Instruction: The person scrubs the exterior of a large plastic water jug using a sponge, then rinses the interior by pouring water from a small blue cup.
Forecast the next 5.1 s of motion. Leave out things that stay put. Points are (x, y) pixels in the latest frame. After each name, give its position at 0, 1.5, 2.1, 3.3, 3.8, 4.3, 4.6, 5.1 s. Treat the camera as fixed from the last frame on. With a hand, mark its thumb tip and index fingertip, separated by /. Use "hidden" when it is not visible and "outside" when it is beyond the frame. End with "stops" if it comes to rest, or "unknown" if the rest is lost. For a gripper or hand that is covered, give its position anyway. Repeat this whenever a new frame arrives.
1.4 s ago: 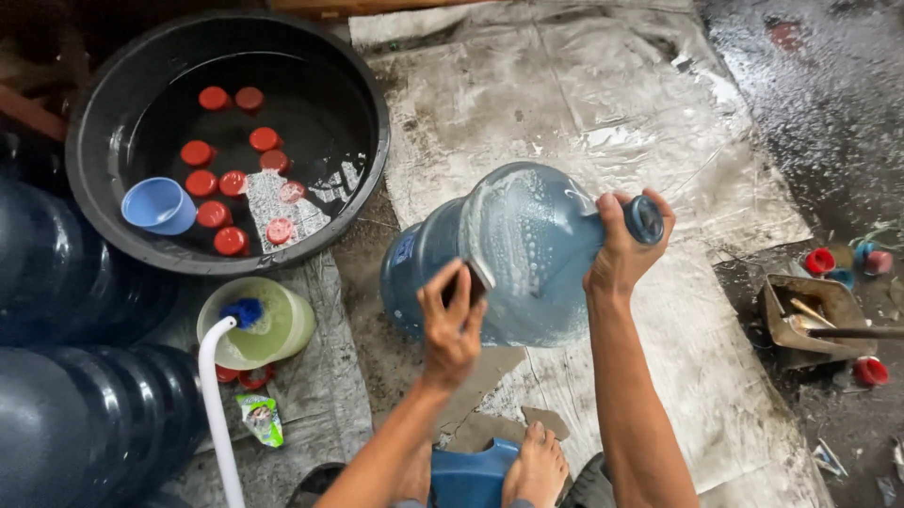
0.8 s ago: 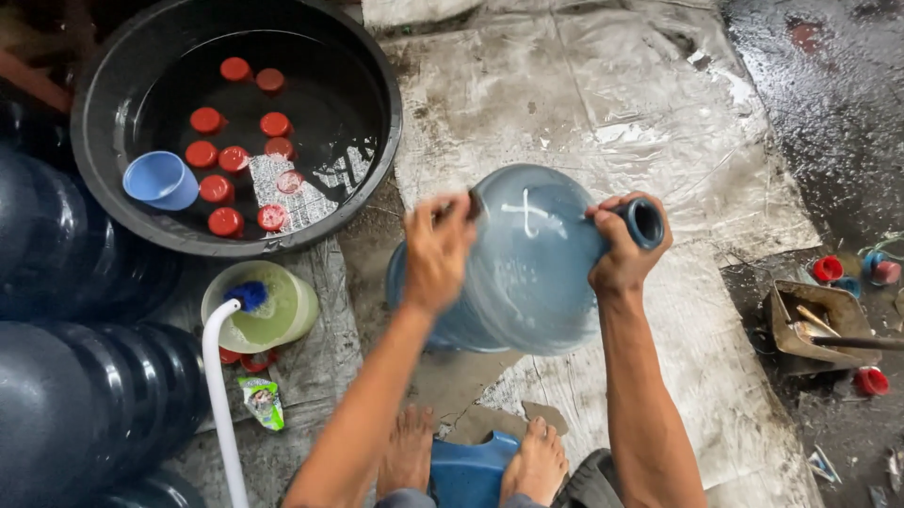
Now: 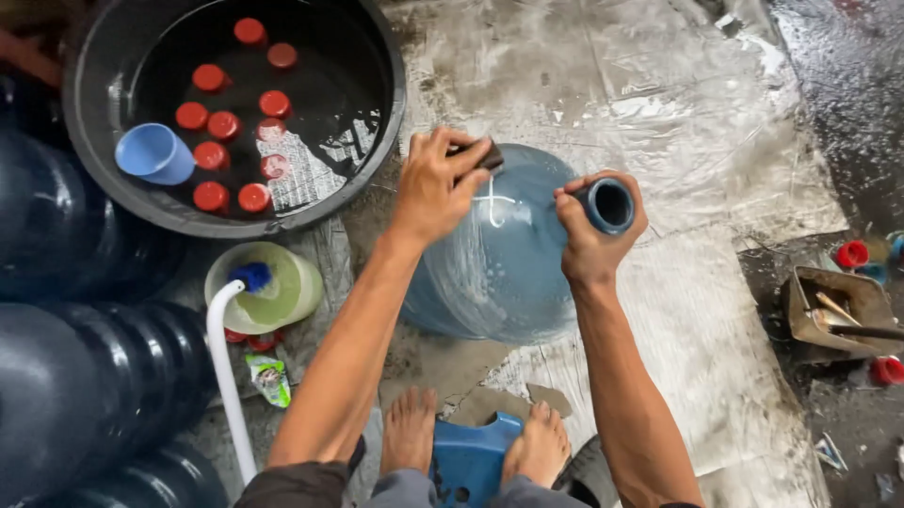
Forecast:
large translucent blue water jug: (500, 243) (490, 223) (499, 229) (506, 234) (518, 255) (505, 225) (511, 213) (510, 208)
dark-backed scrubbing sponge: (477, 155) (506, 299) (521, 301) (501, 271) (475, 206) (510, 278) (533, 312) (528, 315)
left hand: (486, 178)/(489, 146) (508, 310)/(526, 294) (512, 306)/(548, 295) (511, 291)/(507, 262) (485, 221)/(481, 191) (521, 294)/(526, 274) (535, 323)/(542, 308) (529, 324)/(538, 309)
right hand: (557, 192)/(587, 183) (535, 205)/(577, 178) (568, 216)/(599, 200) (628, 188)/(643, 181) (631, 211)/(638, 181) (643, 169)/(656, 168) (643, 157)/(658, 159) (656, 157)/(667, 161)

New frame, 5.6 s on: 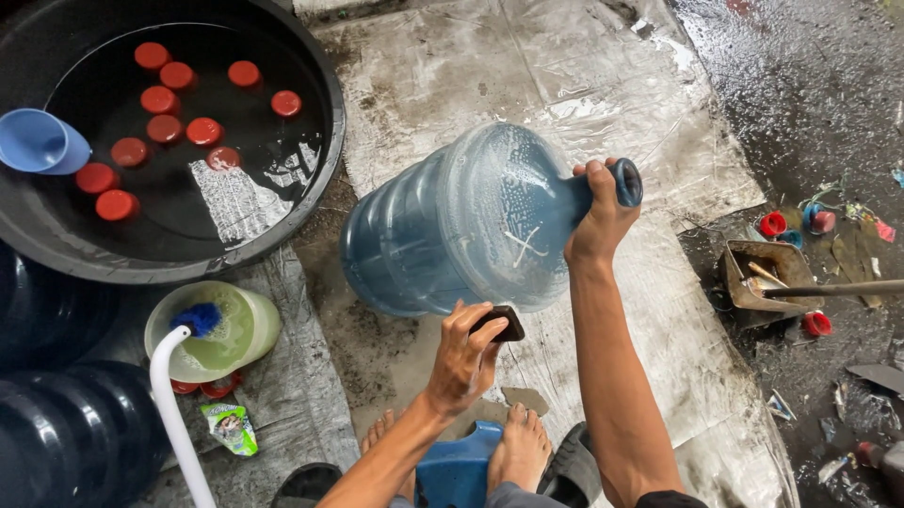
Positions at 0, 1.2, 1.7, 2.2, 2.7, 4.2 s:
large translucent blue water jug: (466, 223) (469, 255) (457, 224) (470, 245) (481, 227) (491, 274)
dark-backed scrubbing sponge: (497, 325) (431, 200) (473, 320) (405, 266) (486, 326) (247, 320)
left hand: (503, 339)/(506, 322) (446, 224)/(433, 189) (484, 337)/(475, 311) (412, 247)/(386, 219) (500, 335)/(485, 305) (237, 320)/(236, 286)
right hand: (592, 160)/(606, 160) (589, 204)/(598, 187) (565, 177)/(586, 166) (556, 198)/(579, 177) (609, 154)/(628, 151) (660, 238)/(664, 235)

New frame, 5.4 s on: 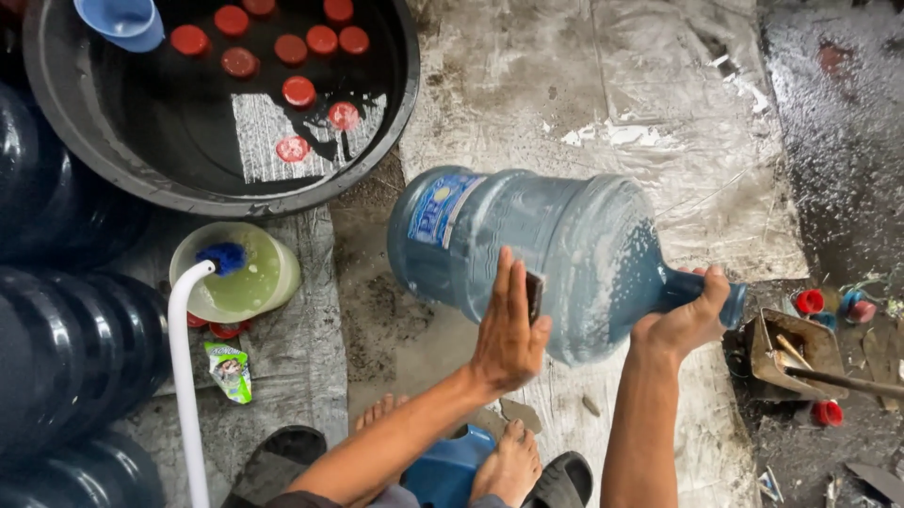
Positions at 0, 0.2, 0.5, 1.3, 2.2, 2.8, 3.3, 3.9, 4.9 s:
large translucent blue water jug: (537, 258) (532, 253) (519, 264) (507, 293) (513, 287) (520, 263) (527, 259) (531, 278) (524, 299)
dark-backed scrubbing sponge: (530, 296) (481, 265) (472, 251) (468, 222) (447, 227) (433, 240) (461, 271) (457, 294) (465, 256)
left hand: (548, 316)/(524, 263) (502, 281)/(466, 229) (488, 264)/(461, 213) (487, 233)/(471, 193) (460, 233)/(444, 201) (440, 245)/(409, 213) (466, 272)/(441, 240) (469, 300)/(447, 259) (471, 268)/(467, 218)
right hand: (720, 267)/(705, 275) (701, 259)/(699, 265) (671, 259)/(685, 265) (657, 289)/(682, 268) (683, 281)/(697, 274) (684, 264)/(692, 269) (684, 260)/(687, 267) (709, 286)/(719, 285) (700, 289)/(717, 286)

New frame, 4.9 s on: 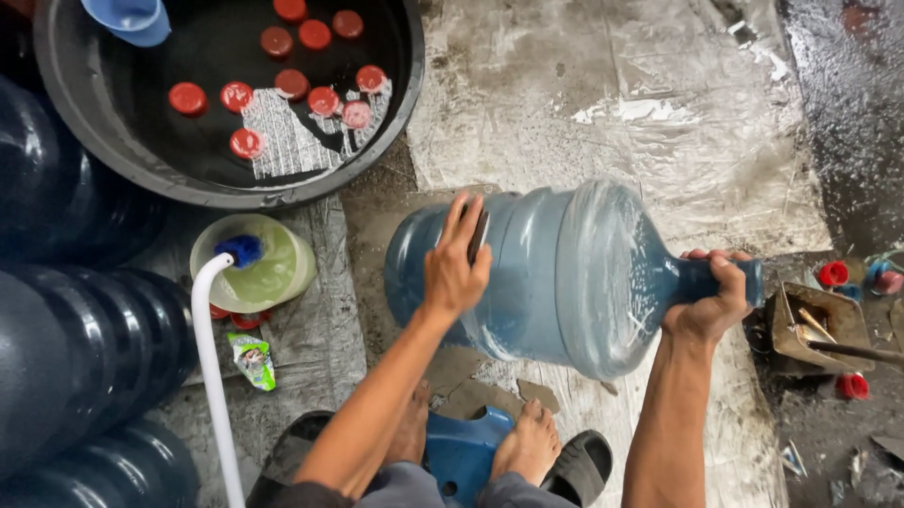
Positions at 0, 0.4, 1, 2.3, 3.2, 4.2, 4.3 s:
large translucent blue water jug: (537, 277) (538, 270) (538, 264) (545, 255) (536, 279) (538, 252) (541, 251)
dark-backed scrubbing sponge: (477, 234) (478, 280) (494, 184) (511, 200) (505, 188) (469, 253) (478, 293)
left hand: (484, 246)/(478, 196) (488, 284)/(475, 241) (508, 207)/(506, 154) (521, 219)/(515, 172) (513, 200)/(514, 165) (481, 266)/(467, 215) (491, 298)/(476, 258)
right hand: (717, 261)/(735, 258) (726, 269)/(746, 266) (694, 249)/(714, 234) (705, 257)/(723, 230) (681, 266)/(709, 249) (727, 284)/(737, 259) (751, 265)/(747, 252)

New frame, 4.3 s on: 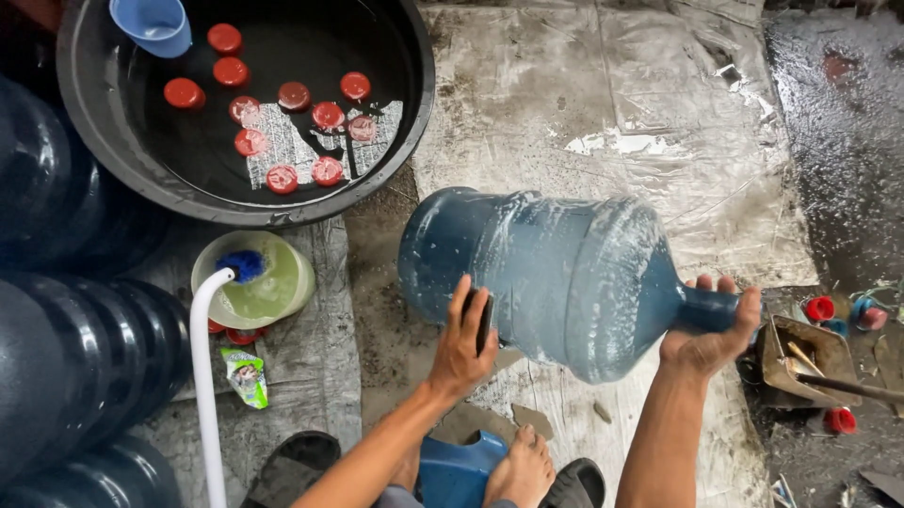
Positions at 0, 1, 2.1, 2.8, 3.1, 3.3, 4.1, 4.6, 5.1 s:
large translucent blue water jug: (544, 279) (536, 305) (553, 301) (568, 301) (546, 300) (545, 293) (573, 264) stops
dark-backed scrubbing sponge: (482, 319) (492, 354) (431, 261) (426, 283) (443, 268) (454, 257) (493, 198) (454, 293) (491, 263)
left hand: (494, 324)/(481, 285) (498, 360)/(504, 332) (438, 258)/(420, 227) (429, 276)/(415, 249) (456, 278)/(431, 239) (470, 275)/(459, 221) (501, 217)/(499, 165) (467, 305)/(467, 272) (497, 273)/(518, 245)
right hand: (748, 301)/(743, 288) (725, 289)/(734, 299) (741, 314)/(741, 316) (758, 310)/(752, 312) (673, 319)/(662, 325) (635, 300)/(684, 303) (513, 233)/(530, 210) (551, 231)/(562, 213) (551, 237)/(558, 219)

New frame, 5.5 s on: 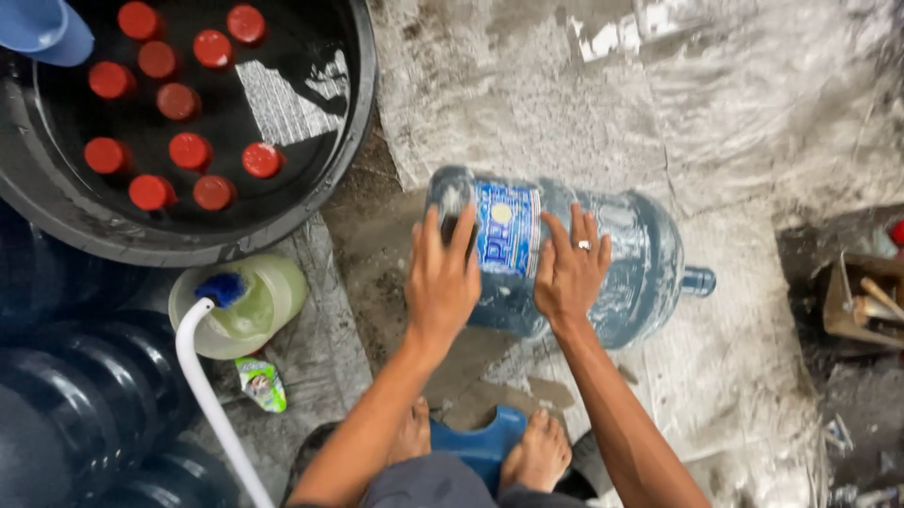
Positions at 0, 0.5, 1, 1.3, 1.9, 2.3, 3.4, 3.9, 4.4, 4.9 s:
large translucent blue water jug: (558, 261) (551, 261) (548, 265) (539, 289) (546, 293) (547, 292) (542, 296) (536, 293) (539, 307) (551, 301)
dark-backed scrubbing sponge: (453, 230) (422, 264) (417, 277) (432, 180) (445, 223) (453, 183) (422, 335) (410, 353) (396, 339) (379, 373)
left hand: (469, 247)/(473, 207) (447, 269)/(415, 223) (449, 288)/(411, 234) (465, 199)/(435, 154) (469, 250)/(448, 190) (471, 203)/(456, 168) (452, 338)/(423, 304) (438, 356)/(400, 318) (418, 339)/(388, 306) (395, 378)/(369, 338)
right hand: (549, 242)/(544, 215) (545, 250)/(541, 224) (542, 254)/(541, 227) (536, 301)/(537, 270) (534, 313)/(532, 286) (534, 305)/(529, 279) (688, 301)/(722, 309) (706, 299)/(694, 283) (736, 312)/(733, 310) (747, 344)/(740, 338)

